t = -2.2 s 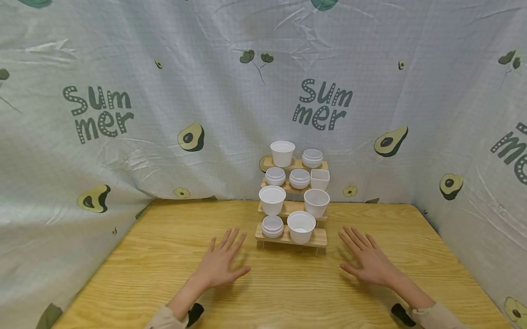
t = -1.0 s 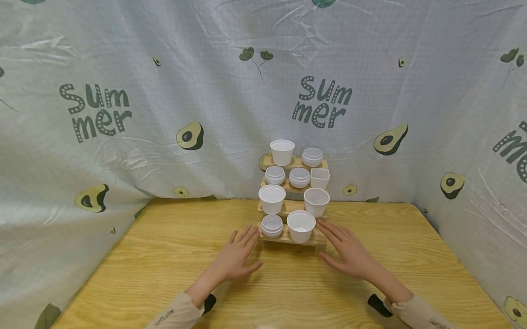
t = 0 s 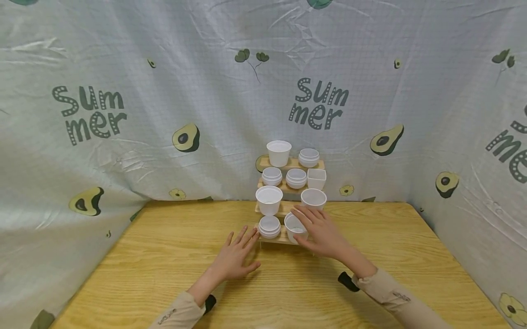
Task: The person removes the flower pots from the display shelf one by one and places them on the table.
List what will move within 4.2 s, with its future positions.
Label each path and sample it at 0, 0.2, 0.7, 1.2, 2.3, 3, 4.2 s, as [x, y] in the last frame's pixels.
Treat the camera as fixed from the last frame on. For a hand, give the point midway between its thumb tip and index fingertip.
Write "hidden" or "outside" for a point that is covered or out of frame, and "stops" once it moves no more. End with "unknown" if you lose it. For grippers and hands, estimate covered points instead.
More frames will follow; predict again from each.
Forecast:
white tapered flower pot: [296, 228] [296, 228] [296, 228] [296, 227] [298, 231] [309, 236] [337, 234]
right hand: [289, 223] [285, 223] [282, 223] [283, 223] [284, 231] [295, 236] [325, 232]

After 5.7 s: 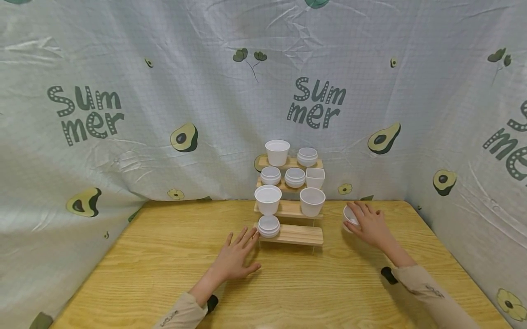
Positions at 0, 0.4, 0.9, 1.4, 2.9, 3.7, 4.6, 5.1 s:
right hand: [343, 213] [343, 210] [342, 206] [340, 206] [341, 208] [338, 212] [313, 231] [296, 235]

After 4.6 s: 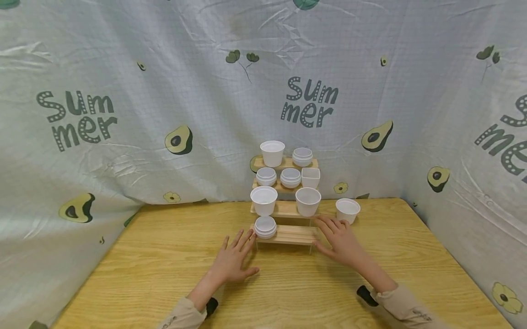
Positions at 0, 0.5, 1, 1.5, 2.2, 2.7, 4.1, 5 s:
small round white flower pot: [265, 228] [265, 228] [265, 228] [265, 228] [265, 228] [265, 228] [281, 236] [305, 237]
right hand: [309, 231] [293, 234] [276, 235] [260, 234] [254, 231] [255, 229] [270, 235] [293, 237]

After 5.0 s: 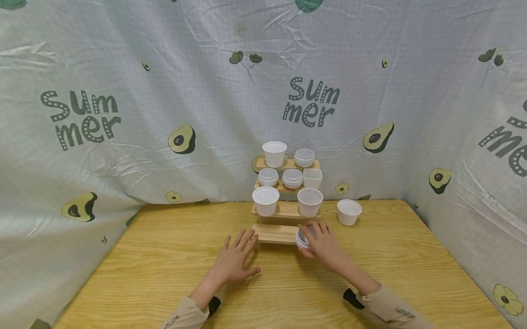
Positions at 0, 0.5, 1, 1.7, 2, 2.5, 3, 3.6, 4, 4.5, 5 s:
small round white flower pot: [306, 238] [322, 236] [335, 234] [357, 231] [366, 227] [374, 221] [379, 214] [377, 213] [373, 210] stops
right hand: [295, 237] [311, 236] [323, 232] [346, 228] [356, 225] [363, 218] [370, 212] [368, 209] [364, 208] [359, 209] [359, 209]

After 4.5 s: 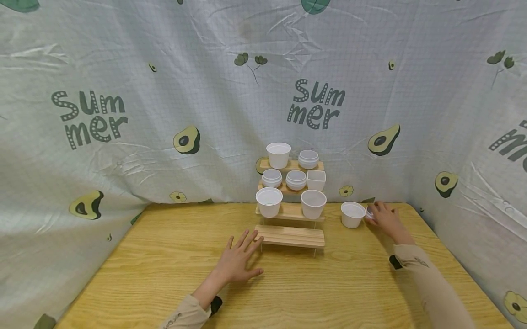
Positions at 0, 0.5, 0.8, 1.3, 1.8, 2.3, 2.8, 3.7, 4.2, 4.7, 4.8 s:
right hand: [364, 212] [363, 212] [364, 214] [366, 215] [368, 216] [367, 216] [358, 214] [327, 209] [310, 203] [304, 201] [303, 200]

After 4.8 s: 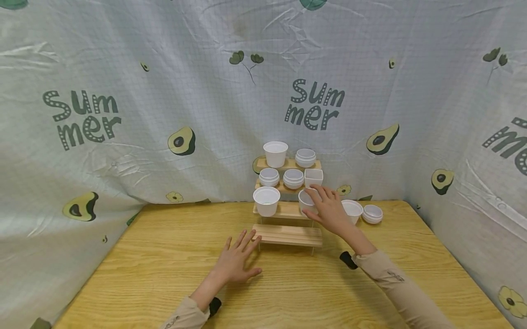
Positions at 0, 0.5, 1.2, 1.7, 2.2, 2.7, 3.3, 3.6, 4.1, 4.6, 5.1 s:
white tapered flower pot: [310, 202] [310, 202] [311, 202] [312, 205] [314, 208] [320, 211] [334, 218] [342, 222] [356, 229] [371, 232] [382, 232]
right hand: [300, 200] [297, 199] [297, 201] [297, 204] [300, 207] [306, 209] [318, 216] [326, 220] [341, 226] [355, 229] [367, 228]

